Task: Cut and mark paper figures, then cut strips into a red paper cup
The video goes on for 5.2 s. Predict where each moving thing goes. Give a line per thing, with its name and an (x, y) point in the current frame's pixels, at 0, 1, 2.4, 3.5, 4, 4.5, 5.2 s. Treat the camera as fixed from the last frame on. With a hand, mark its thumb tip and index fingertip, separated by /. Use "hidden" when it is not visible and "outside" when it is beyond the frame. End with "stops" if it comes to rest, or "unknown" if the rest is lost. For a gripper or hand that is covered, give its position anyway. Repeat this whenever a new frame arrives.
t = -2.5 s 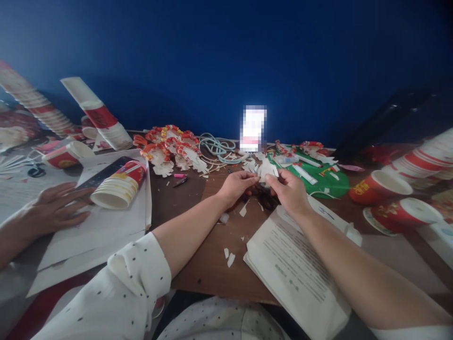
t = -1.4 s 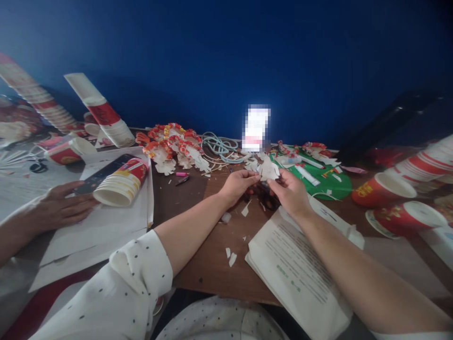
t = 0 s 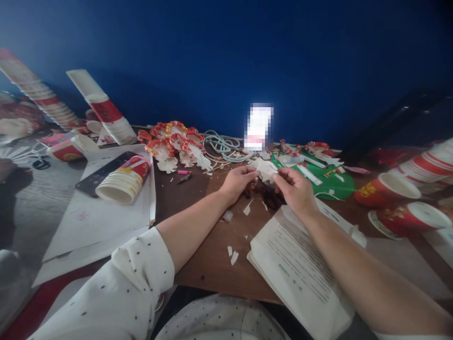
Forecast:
white paper cutout figure: (264, 170) (252, 160) (250, 157) (251, 161) stops
black-handled scissors: (269, 196) (280, 182) (266, 184) stops
left hand: (261, 172)/(258, 173) (249, 162)/(246, 162) (245, 159)/(242, 159) (248, 164)/(247, 163) stops
right hand: (274, 173)/(274, 171) (278, 180)/(275, 171) (266, 191)/(263, 186) (267, 190)/(263, 184) (268, 189)/(263, 184) (268, 189)/(263, 183) (270, 186)/(266, 185)

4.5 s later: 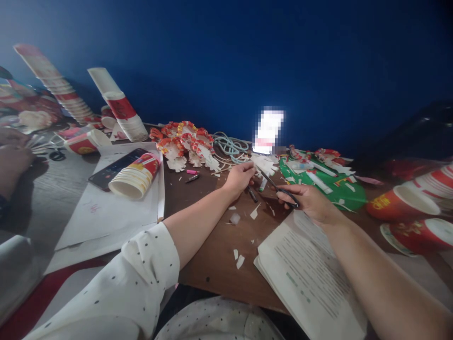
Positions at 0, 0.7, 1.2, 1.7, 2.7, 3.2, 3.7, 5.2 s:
white paper cutout figure: (263, 164) (265, 164) (264, 165) (264, 166) (264, 166) (263, 166) (261, 165) (255, 159)
black-handled scissors: (277, 189) (279, 189) (277, 190) (279, 191) (279, 191) (280, 192) (282, 193) (274, 203)
left hand: (258, 169)/(260, 168) (258, 169)/(259, 168) (256, 162)/(255, 167) (257, 161)/(252, 169) (258, 163)/(253, 170) (257, 162)/(251, 169) (254, 161)/(251, 167) (252, 161)/(246, 164)
right hand: (277, 194)/(271, 188) (280, 192)/(274, 191) (277, 198)/(271, 189) (281, 195)/(274, 191) (280, 198)/(273, 192) (281, 201)/(273, 193) (284, 200)/(275, 194) (276, 209)/(269, 204)

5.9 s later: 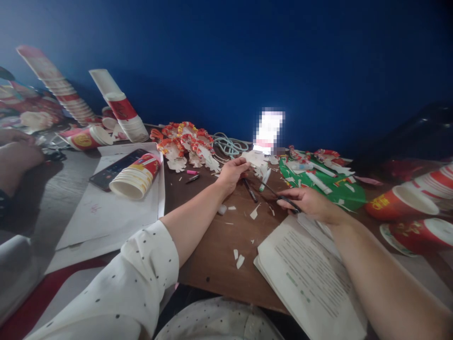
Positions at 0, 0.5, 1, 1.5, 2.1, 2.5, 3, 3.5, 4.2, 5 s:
black-handled scissors: (276, 195) (278, 193) (278, 193) (278, 194) (278, 194) (278, 194) (280, 190) (282, 186) (276, 191) (275, 190)
right hand: (277, 201)/(271, 195) (278, 199)/(273, 194) (279, 199)/(272, 193) (278, 201)/(271, 195) (278, 199)/(272, 194) (277, 199)/(271, 195) (279, 195)/(273, 191) (281, 192)/(276, 187) (276, 197)/(271, 194) (276, 195)/(269, 192)

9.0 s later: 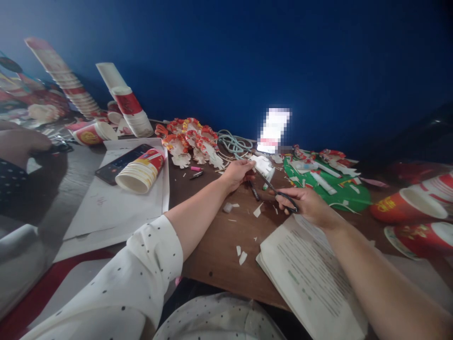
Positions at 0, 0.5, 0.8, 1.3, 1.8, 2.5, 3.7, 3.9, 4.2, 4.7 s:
black-handled scissors: (276, 192) (276, 191) (276, 191) (275, 191) (276, 191) (276, 192) (274, 204) (274, 206) (288, 198) (287, 193)
right hand: (275, 198)/(269, 195) (275, 199)/(269, 196) (274, 197)/(268, 195) (275, 198)/(268, 195) (275, 198)/(269, 195) (275, 198)/(270, 195) (269, 209)/(265, 203) (270, 210)/(266, 204) (281, 198)/(278, 191) (287, 196)/(287, 191)

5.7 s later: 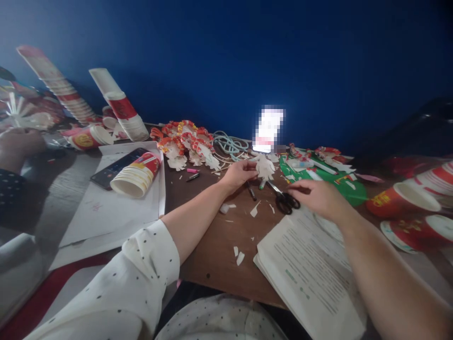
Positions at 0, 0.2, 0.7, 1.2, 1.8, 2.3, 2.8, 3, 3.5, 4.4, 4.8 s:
white paper cutout figure: (265, 168) (272, 172) (279, 176) (272, 172) (267, 166) (263, 168) (259, 168) stops
black-handled scissors: (282, 197) (282, 197) (282, 197) (282, 197) (282, 197) (282, 197) (282, 197) (276, 193) (289, 181) (294, 194) (297, 200)
white marker with green end: (263, 183) (263, 183) (263, 183) (263, 183) (263, 183) (263, 183) (263, 183) (263, 183) (263, 183) (265, 181) (285, 178)
left hand: (260, 173)/(260, 166) (265, 178)/(267, 171) (273, 183)/(270, 176) (268, 179)/(264, 177) (260, 169)/(255, 170) (256, 171)/(253, 171) (254, 169)/(251, 170) stops
right hand: (289, 191)/(289, 189) (291, 176)/(289, 172) (283, 178)/(281, 181) (279, 180)/(277, 178) (297, 176)/(292, 173) (284, 182)/(279, 178) (279, 184)/(273, 179) (276, 185)/(274, 179) (287, 182)/(285, 173) (272, 181)/(267, 178) (283, 177)/(278, 176)

